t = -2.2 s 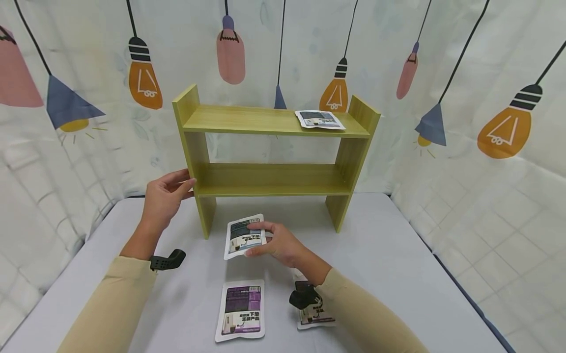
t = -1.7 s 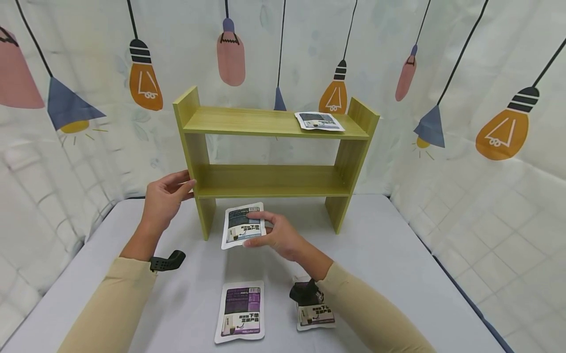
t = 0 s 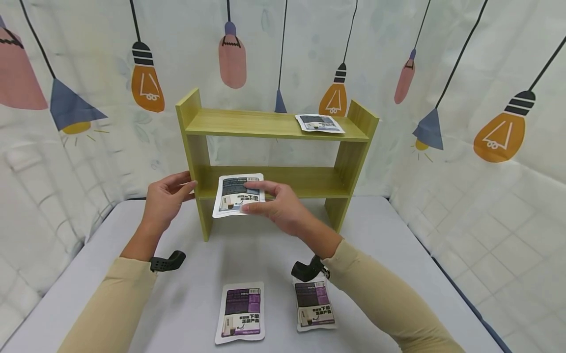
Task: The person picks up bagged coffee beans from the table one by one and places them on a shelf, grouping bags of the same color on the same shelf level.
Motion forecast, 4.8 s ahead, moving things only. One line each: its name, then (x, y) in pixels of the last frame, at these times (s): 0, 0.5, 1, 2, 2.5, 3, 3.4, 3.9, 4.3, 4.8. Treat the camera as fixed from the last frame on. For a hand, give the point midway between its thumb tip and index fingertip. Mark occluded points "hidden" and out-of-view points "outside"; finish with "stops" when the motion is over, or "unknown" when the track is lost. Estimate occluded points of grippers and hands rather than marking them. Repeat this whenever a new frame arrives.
white and blue coffee bag: (239, 195) (237, 185) (236, 175) (235, 156) (235, 147) (234, 140) (233, 135) (236, 131) (236, 127) (235, 124)
right hand: (234, 199) (233, 189) (232, 177) (231, 157) (230, 147) (230, 139) (228, 136) (231, 130) stops

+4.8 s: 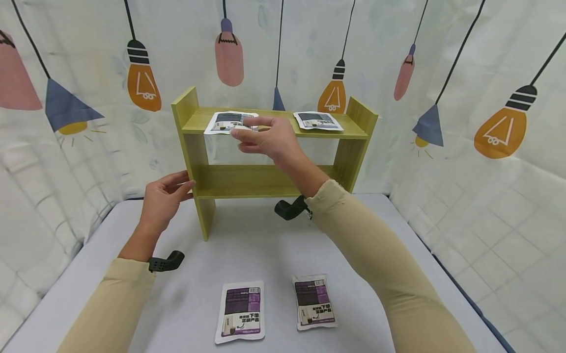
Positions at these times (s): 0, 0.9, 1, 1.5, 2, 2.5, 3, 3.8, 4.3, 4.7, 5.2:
right hand: (227, 126) (226, 123) (226, 122) (227, 123) (228, 121) (228, 120) (233, 122) (256, 150) (270, 174) (281, 197) (291, 221)

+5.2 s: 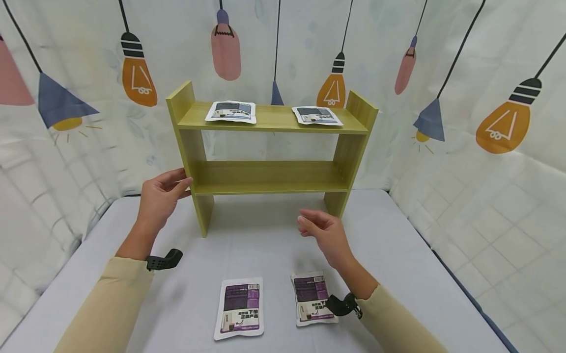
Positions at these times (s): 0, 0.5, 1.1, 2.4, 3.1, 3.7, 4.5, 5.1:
right hand: (290, 218) (290, 246) (296, 267) (304, 295) (302, 301) (301, 302) (299, 304) (296, 298)

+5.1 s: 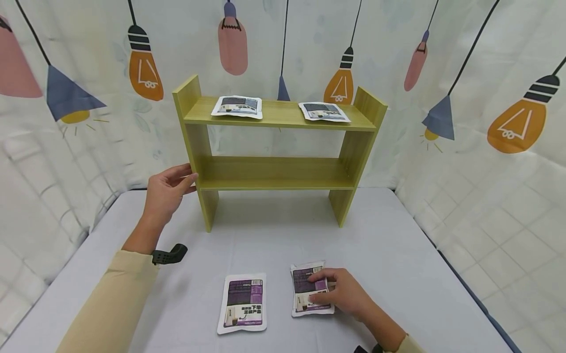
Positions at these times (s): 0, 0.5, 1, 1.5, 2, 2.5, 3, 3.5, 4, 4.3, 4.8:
white and purple coffee bag: (311, 288) (311, 283) (310, 276) (311, 270) (311, 259) (312, 248) (314, 236) (317, 223) (319, 215) (321, 210) (323, 203)
right hand: (300, 295) (300, 289) (300, 279) (301, 272) (301, 261) (303, 251) (306, 238) (310, 225) (313, 218) (314, 213) (317, 205)

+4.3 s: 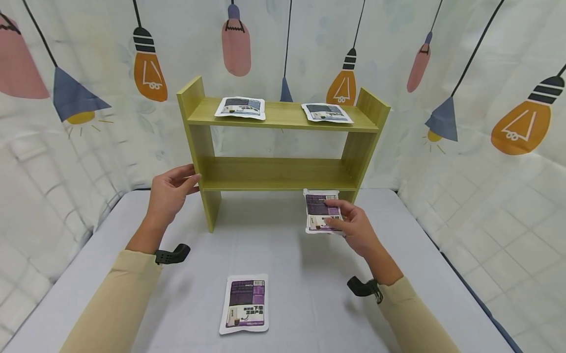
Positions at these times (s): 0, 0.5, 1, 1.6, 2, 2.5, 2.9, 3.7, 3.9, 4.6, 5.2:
white and purple coffee bag: (324, 211) (325, 204) (328, 200) (328, 196) (328, 194) (328, 192) (327, 191) (326, 187) stops
right hand: (317, 214) (320, 206) (321, 201) (320, 203) (321, 201) (320, 199) (319, 197) (320, 194) stops

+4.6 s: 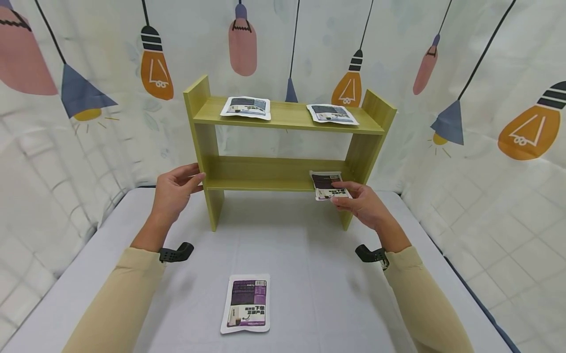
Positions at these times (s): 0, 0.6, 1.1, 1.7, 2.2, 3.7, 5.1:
white and purple coffee bag: (330, 185) (329, 184) (327, 181) (326, 177) stops
right hand: (325, 193) (324, 193) (324, 190) (322, 187) (322, 186) (321, 183) (303, 218)

